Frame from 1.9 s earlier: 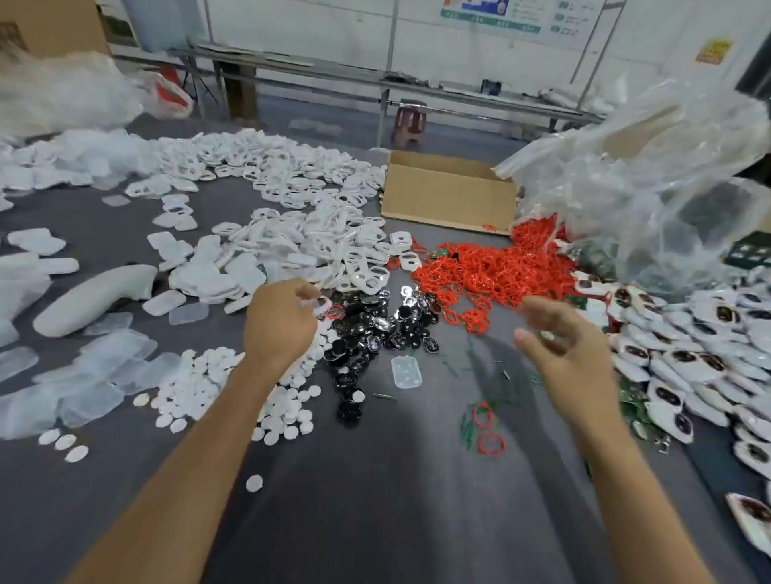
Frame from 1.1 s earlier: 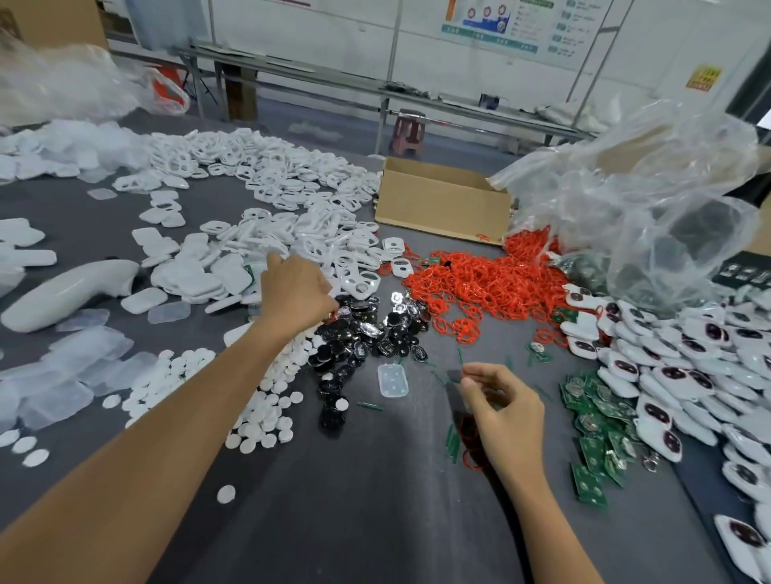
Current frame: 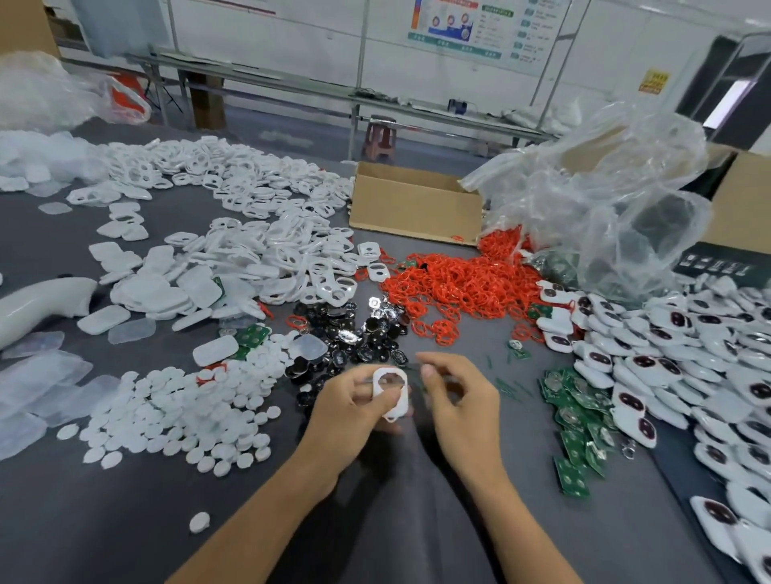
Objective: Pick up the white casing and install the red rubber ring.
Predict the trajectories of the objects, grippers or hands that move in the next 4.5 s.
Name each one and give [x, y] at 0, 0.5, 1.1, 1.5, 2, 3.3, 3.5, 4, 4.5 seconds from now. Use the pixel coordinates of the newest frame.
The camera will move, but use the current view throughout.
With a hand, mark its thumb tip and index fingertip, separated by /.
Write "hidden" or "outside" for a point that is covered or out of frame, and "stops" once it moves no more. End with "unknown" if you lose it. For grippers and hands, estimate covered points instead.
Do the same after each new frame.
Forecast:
white plastic casing: [390, 393] [379, 383] [380, 391] [384, 387] [379, 389] [367, 377] [378, 383] [391, 389] [396, 402]
red rubber ring: hidden hidden [465, 358] [460, 346] [456, 343] [401, 366] [410, 372] [397, 381] [400, 383]
red rubber ring: hidden hidden hidden [454, 367] [458, 479] [458, 479] [458, 479] hidden hidden
left hand: [397, 394]/[403, 375] [380, 381]/[380, 362] [386, 377]/[410, 364] [393, 379]/[417, 372] [408, 381]/[418, 376] [389, 364]/[392, 367] [405, 379]/[406, 385] [406, 398]/[405, 363] [393, 370]/[418, 388]
right hand: [426, 370]/[416, 359] [451, 336]/[457, 337] [450, 352]/[452, 360] [466, 348]/[454, 357] [466, 342]/[454, 348] [401, 377]/[402, 382] [416, 367]/[414, 373] [403, 374]/[402, 373] [407, 369]/[402, 373]

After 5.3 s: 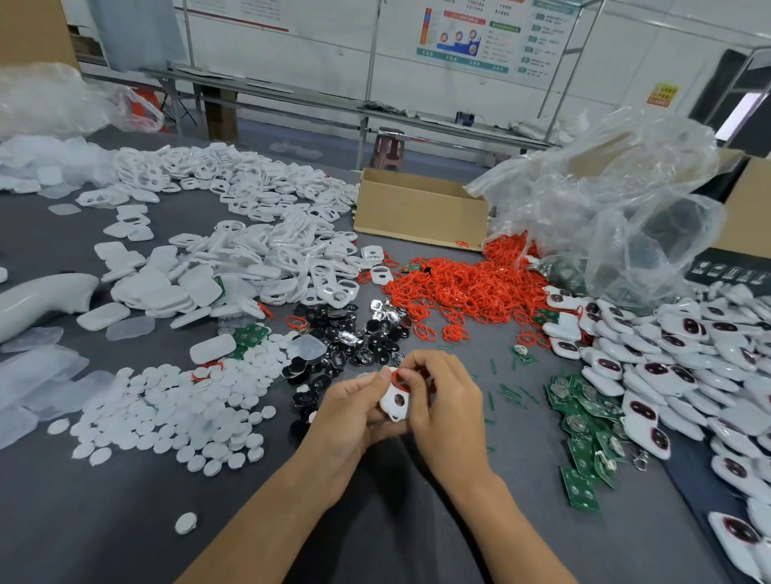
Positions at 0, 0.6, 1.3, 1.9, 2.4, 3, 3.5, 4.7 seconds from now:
white plastic casing: [395, 400] [394, 405] [392, 399] [389, 396] [384, 393] [382, 391] [379, 383] [392, 383]
red rubber ring: [398, 380] hidden hidden [392, 374] [389, 368] [385, 366] [382, 364] [392, 371]
left hand: [392, 368]/[421, 385] [395, 374]/[420, 386] [389, 372]/[413, 373] [387, 373]/[406, 364] [383, 369]/[406, 365] [385, 372]/[403, 362] [377, 365]/[400, 355] [395, 376]/[408, 362]
right hand: [408, 369]/[402, 371] [409, 372]/[400, 375] [398, 376]/[395, 366] [401, 381]/[395, 373] [393, 380]/[390, 359] [391, 389]/[387, 361] [388, 374]/[387, 343] [396, 371]/[382, 359]

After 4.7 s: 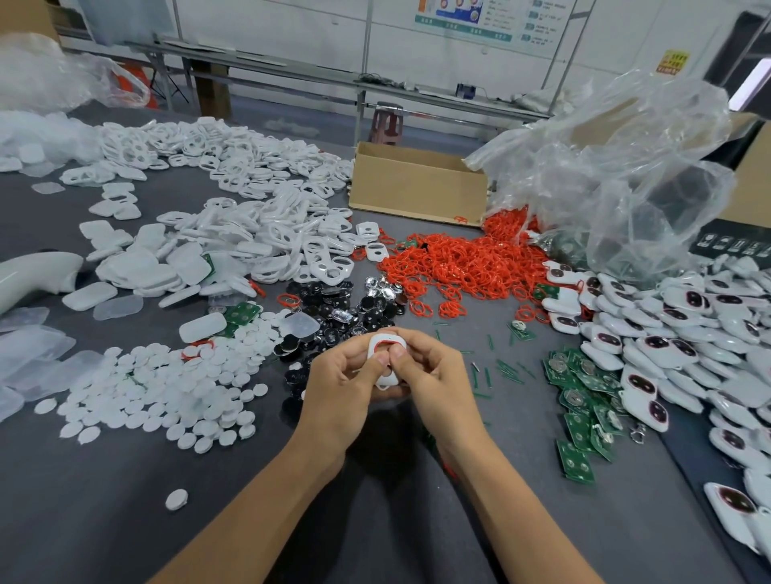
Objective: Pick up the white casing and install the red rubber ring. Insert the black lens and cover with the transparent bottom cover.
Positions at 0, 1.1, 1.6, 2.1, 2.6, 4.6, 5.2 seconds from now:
white plastic casing: [385, 359] [358, 344] [384, 361] [377, 361] [380, 361] hidden [378, 368]
red rubber ring: [385, 347] [361, 335] [386, 353] [379, 350] [384, 349] hidden hidden
black oval lens: hidden hidden [387, 355] [386, 352] [384, 349] hidden [373, 363]
small white round button: hidden hidden hidden hidden hidden [292, 352] [390, 367]
left hand: [389, 352]/[402, 337] [355, 329]/[372, 328] [382, 349]/[388, 344] [374, 349]/[378, 345] [371, 338]/[391, 341] [375, 387]/[385, 366] [374, 371]/[386, 354]
right hand: [390, 347]/[376, 335] [391, 317]/[396, 311] [397, 354]/[394, 339] [382, 357]/[387, 344] [392, 347]/[374, 350] [304, 349]/[284, 341] [391, 377]/[383, 345]

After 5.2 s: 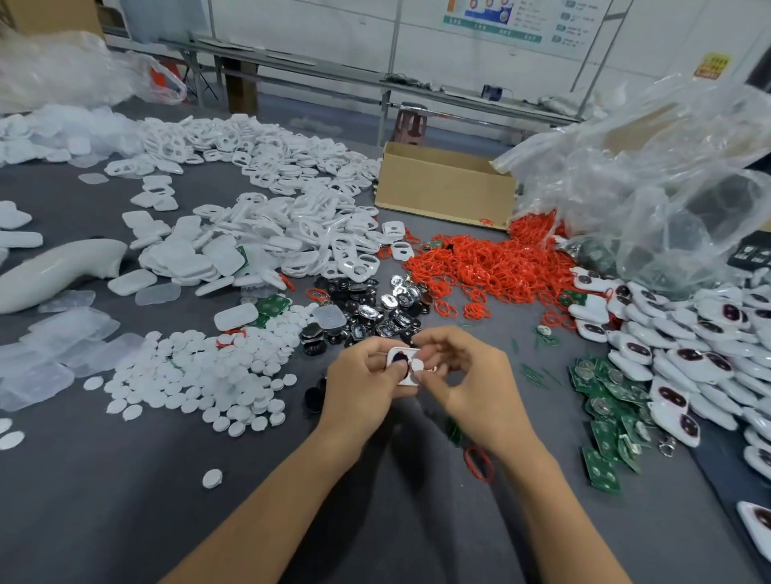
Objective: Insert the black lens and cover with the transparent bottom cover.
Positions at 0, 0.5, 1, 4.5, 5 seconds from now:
transparent cover: [158, 294] [158, 294] [158, 294] hidden [340, 260]
right hand: [417, 374]/[412, 342] [424, 361]/[415, 351] [419, 362]/[410, 354] [186, 317]/[162, 310] [329, 268]/[331, 253]

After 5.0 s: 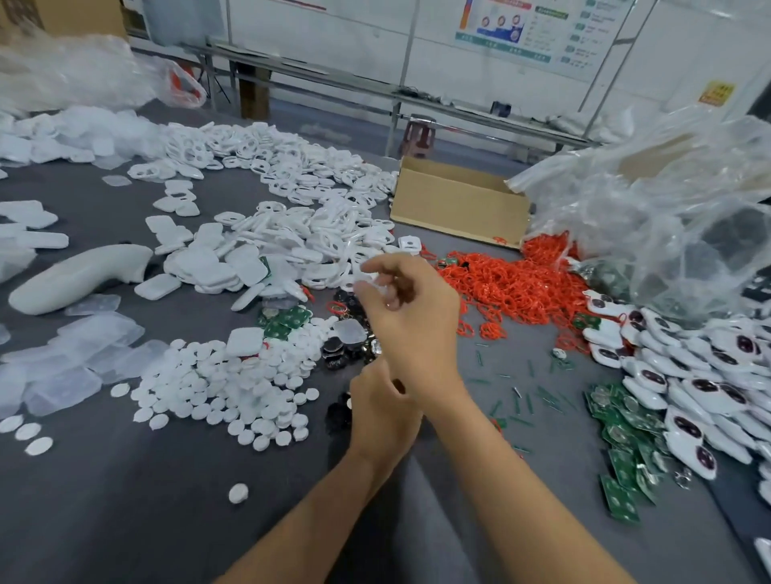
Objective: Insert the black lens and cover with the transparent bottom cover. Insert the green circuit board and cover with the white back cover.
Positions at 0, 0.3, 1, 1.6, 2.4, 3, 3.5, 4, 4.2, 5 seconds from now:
transparent cover: [371, 279] [483, 349] [453, 362] [455, 377] [437, 381] [428, 374] [438, 381] stops
right hand: [360, 286]/[363, 271] [469, 354]/[470, 343] [450, 365]/[450, 360] [462, 370]/[460, 363] [450, 370]/[443, 355] [446, 366]/[440, 343] [440, 377]/[432, 367] [514, 361]/[504, 348] [591, 389]/[599, 366] [523, 372]/[497, 344]

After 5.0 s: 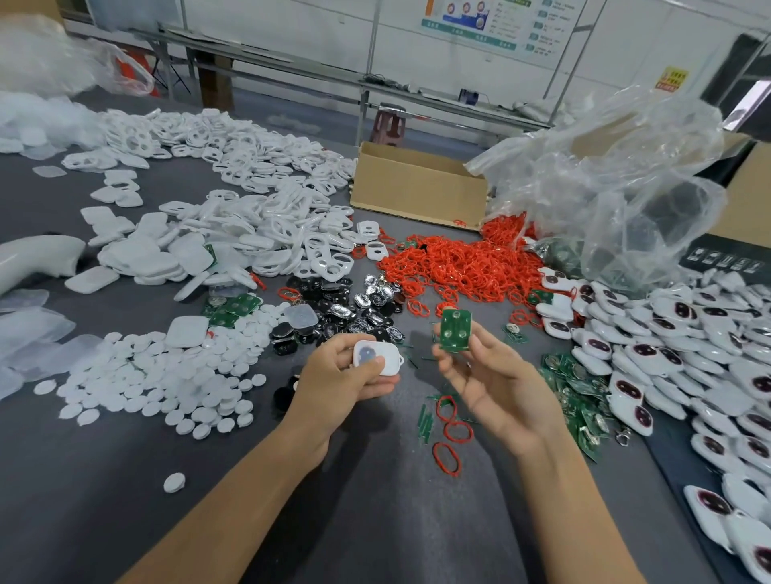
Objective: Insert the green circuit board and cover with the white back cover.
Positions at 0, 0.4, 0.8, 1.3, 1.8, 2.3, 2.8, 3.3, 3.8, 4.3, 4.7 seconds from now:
green circuit board: [454, 330] [459, 330] [508, 331] [476, 322] [479, 319] [483, 314] [423, 360] [422, 369] [447, 323] [380, 357] [377, 360]
left hand: [380, 361]/[379, 343] [379, 360]/[378, 343] [378, 359]/[377, 342] [377, 363]/[376, 343] [376, 364]/[374, 344] [377, 364]/[375, 341] [376, 361]/[373, 341] [376, 361]/[375, 342] [396, 384]/[381, 344] stops
right hand: [465, 345]/[441, 319] [465, 334]/[449, 303] [489, 330]/[496, 328] [467, 334]/[480, 339] [471, 328]/[485, 331] [466, 310]/[468, 309] [418, 373]/[414, 341] [428, 368]/[428, 359] [452, 347]/[425, 331] [394, 359]/[395, 352] [388, 361]/[391, 352]

